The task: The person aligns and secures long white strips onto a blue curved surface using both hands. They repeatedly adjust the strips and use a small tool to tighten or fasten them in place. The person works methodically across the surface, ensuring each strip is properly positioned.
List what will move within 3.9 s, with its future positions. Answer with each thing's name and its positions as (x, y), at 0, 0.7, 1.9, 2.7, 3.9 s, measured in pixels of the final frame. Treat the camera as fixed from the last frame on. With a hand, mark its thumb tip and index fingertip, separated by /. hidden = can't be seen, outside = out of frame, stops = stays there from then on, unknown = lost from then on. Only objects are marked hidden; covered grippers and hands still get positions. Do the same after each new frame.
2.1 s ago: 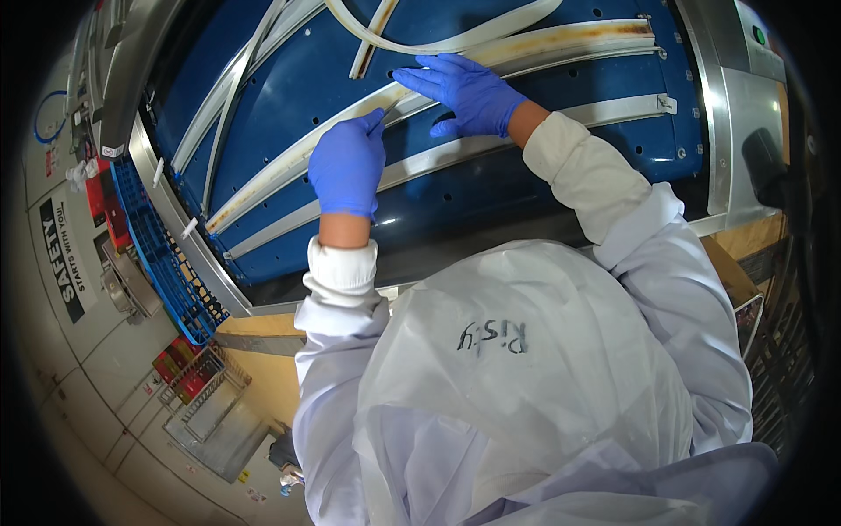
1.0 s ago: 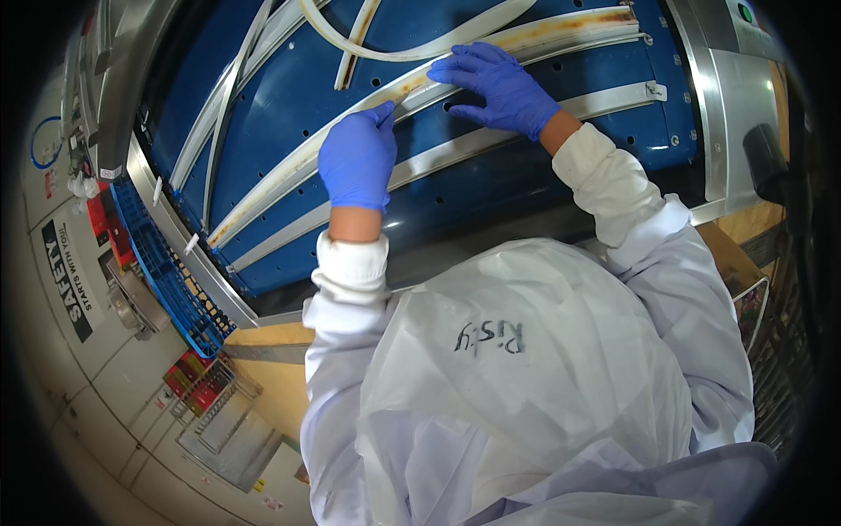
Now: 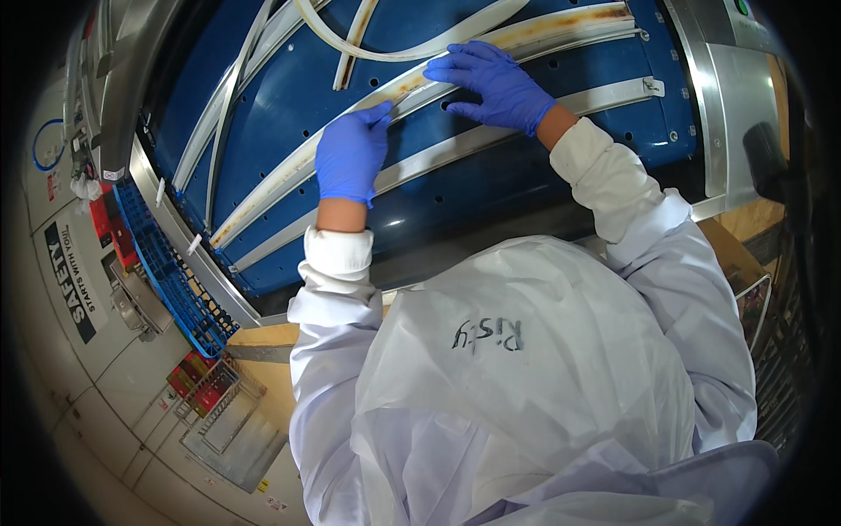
left hand: (386, 117)/(385, 108) (396, 116)/(391, 103) (407, 98)/(407, 89) (428, 93)/(421, 82) (415, 97)/(416, 86)
right hand: (451, 104)/(428, 71) (468, 86)/(451, 55) (463, 92)/(443, 56) (467, 99)/(440, 55) (489, 76)/(448, 44)

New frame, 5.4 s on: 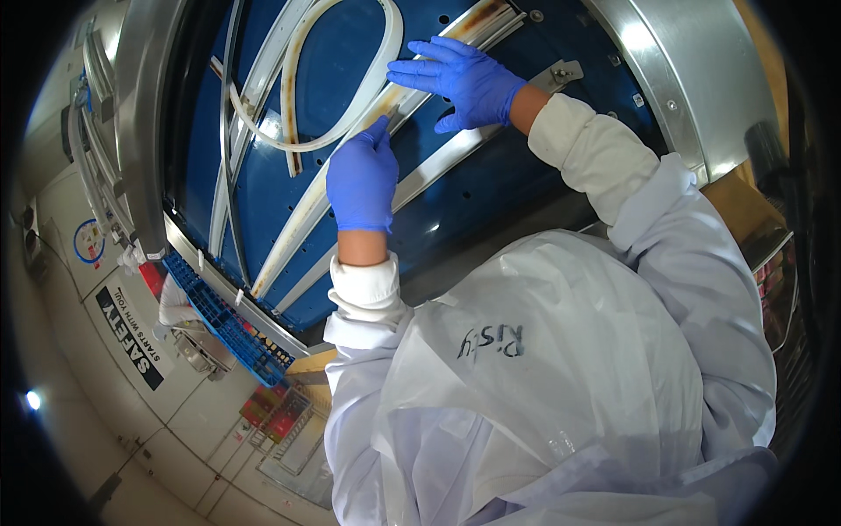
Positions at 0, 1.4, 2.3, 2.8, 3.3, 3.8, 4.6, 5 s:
left hand: (384, 133)/(383, 125) (375, 137)/(374, 128) (376, 135)/(373, 126) (357, 154)/(354, 145) (382, 130)/(382, 120) (390, 116)/(387, 107) (401, 107)/(398, 94) (404, 102)/(399, 89)
right hand: (442, 119)/(391, 77) (438, 123)/(387, 75) (437, 121)/(387, 72) (437, 120)/(385, 75) (461, 98)/(417, 59) (459, 92)/(414, 61) (459, 96)/(415, 64) (457, 97)/(414, 56)

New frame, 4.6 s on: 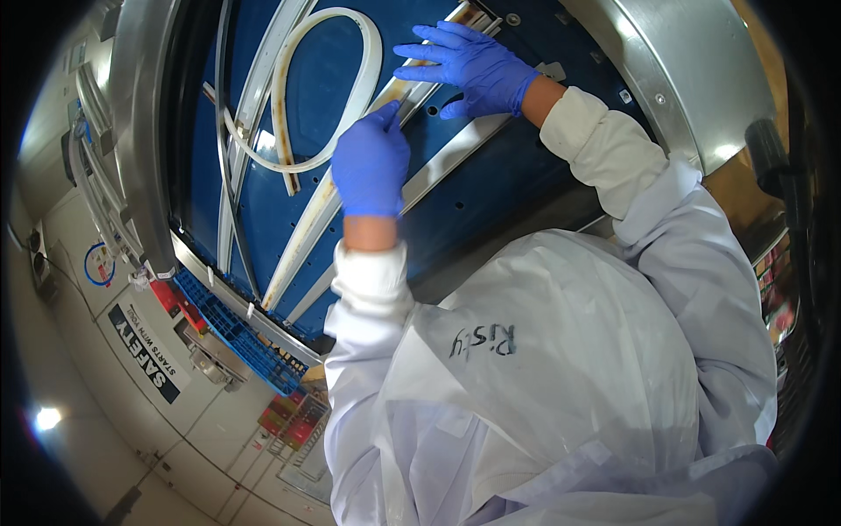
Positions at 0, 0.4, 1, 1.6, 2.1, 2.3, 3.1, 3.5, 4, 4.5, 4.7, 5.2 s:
small metal scissors: hidden hidden hidden hidden (435, 133) (482, 97) (460, 54) (459, 52) (475, 37) (482, 30) (478, 32) (488, 24)
left hand: (388, 123)/(384, 109) (391, 117)/(386, 104) (358, 167)/(356, 154) (341, 191)/(336, 179) (469, 201)/(427, 154) (426, 200)/(397, 166) (403, 231)/(388, 213) (405, 228)/(393, 210) (403, 231)/(392, 212) (400, 238)/(390, 222) (400, 226)/(390, 208) (402, 229)/(394, 211)
right hand: (447, 105)/(400, 77) (445, 106)/(399, 69) (447, 101)/(404, 61) (444, 99)/(404, 61) (445, 148)/(434, 151) (475, 123)/(467, 88) (501, 58)/(465, 51) (473, 54)/(460, 45) (494, 35)/(484, 31) (494, 32)/(493, 25) (493, 36)/(488, 24) (504, 26)/(498, 15)

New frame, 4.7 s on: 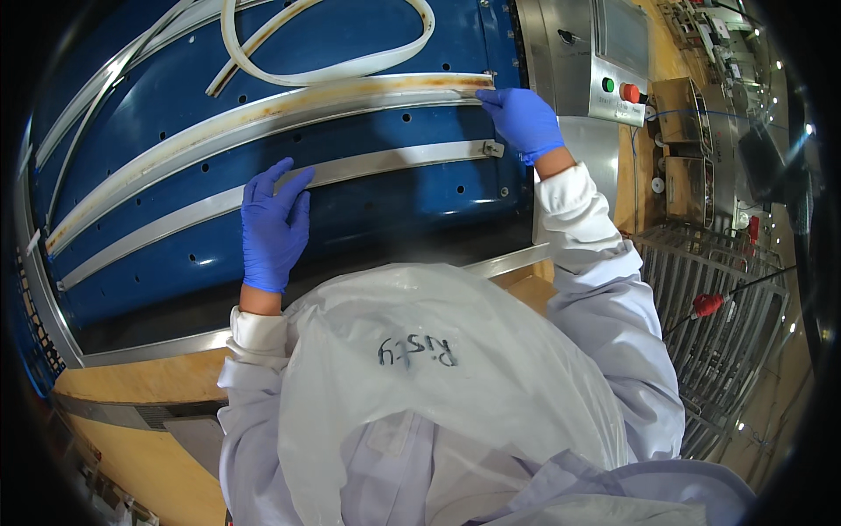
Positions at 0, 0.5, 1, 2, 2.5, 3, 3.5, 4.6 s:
small metal scissors: (473, 96) (482, 97) (488, 97) (503, 99) (508, 99) (517, 98) (512, 99) (510, 99)
left hand: (301, 197)/(308, 171) (290, 205)/(296, 180) (293, 205)/(300, 181) (300, 203)/(307, 178) (295, 205)/(301, 182) stops
right hand: (484, 105)/(482, 97) (494, 105)/(491, 97) (501, 105)/(498, 97) (510, 104)/(507, 98) (517, 105)/(516, 98) (526, 105)/(525, 95) (524, 106)/(522, 96) (520, 106)/(518, 99)

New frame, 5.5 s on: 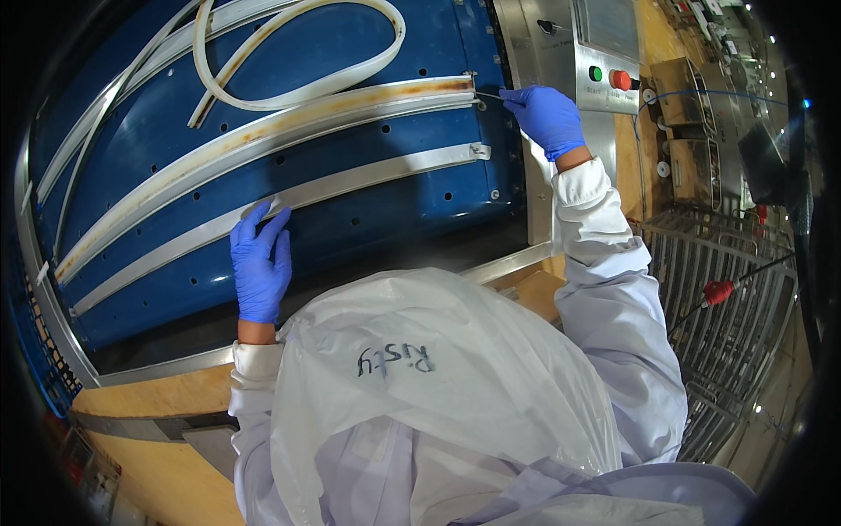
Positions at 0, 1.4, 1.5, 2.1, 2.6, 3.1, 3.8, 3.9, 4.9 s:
stained white rubber strip: (381, 59) (381, 59) (381, 59) (381, 59) (381, 59) (394, 55) (458, 85) (460, 77) (426, 134)
flat metal strip with end clip: (112, 96) (112, 96) (112, 96) (112, 96) (112, 96) (112, 96) (128, 71) (137, 59) (152, 102)
small metal scissors: (495, 96) (455, 89) (443, 93) (426, 99) (439, 87) (417, 43) (464, 38) (475, 32) (412, 93)
left hand: (281, 233)/(286, 210) (291, 235)/(296, 212) (288, 237)/(293, 214) (286, 239)/(291, 215) (277, 226)/(280, 202) (216, 55)/(171, 57) (151, 89)/(128, 78) (150, 83)/(129, 73) (180, 101)/(177, 88)
right hand: (506, 102)/(504, 93) (465, 89)/(467, 84) (454, 97)/(455, 92) (438, 99)/(440, 95) (447, 85)/(449, 75) (382, 65)/(412, 67) (443, 69)/(457, 61) (444, 65)/(458, 59) (407, 101)/(419, 82)

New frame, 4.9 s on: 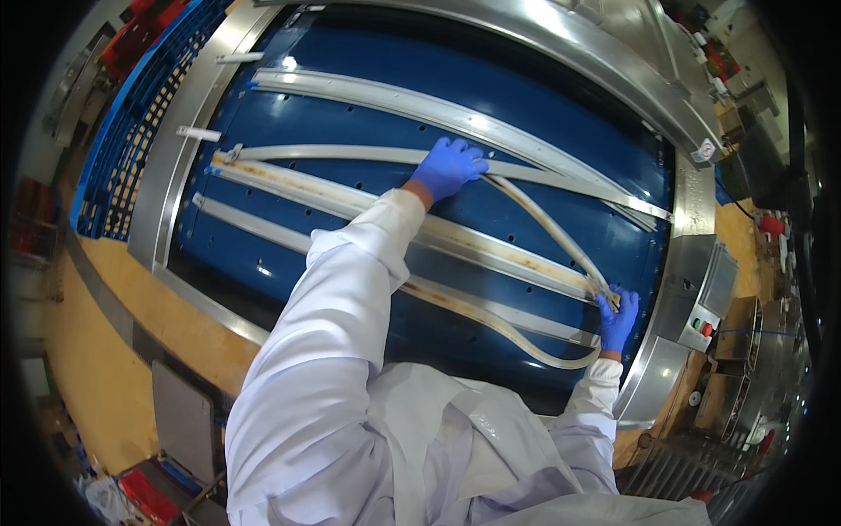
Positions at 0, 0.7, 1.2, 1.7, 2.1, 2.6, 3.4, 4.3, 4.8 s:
flat metal strip with end clip: (480, 166) (449, 159) (410, 167) (354, 153) (347, 148) (353, 150) (359, 152) (351, 145) (353, 145)
small metal scissors: (606, 295) (469, 212) (435, 194) (428, 195) (418, 187) stops
left hand: (478, 178)/(482, 166) (312, 169)/(312, 142) (314, 150)/(314, 129) (269, 115)/(274, 97) (237, 120)/(240, 122) (232, 118)/(239, 117) (252, 117)/(250, 114) (238, 133)/(242, 109) (238, 136)/(246, 116)
right hand: (600, 298)/(613, 290) (457, 221)/(485, 219) (448, 184)/(451, 157) (421, 198)/(423, 165) (417, 192)/(421, 162) stops

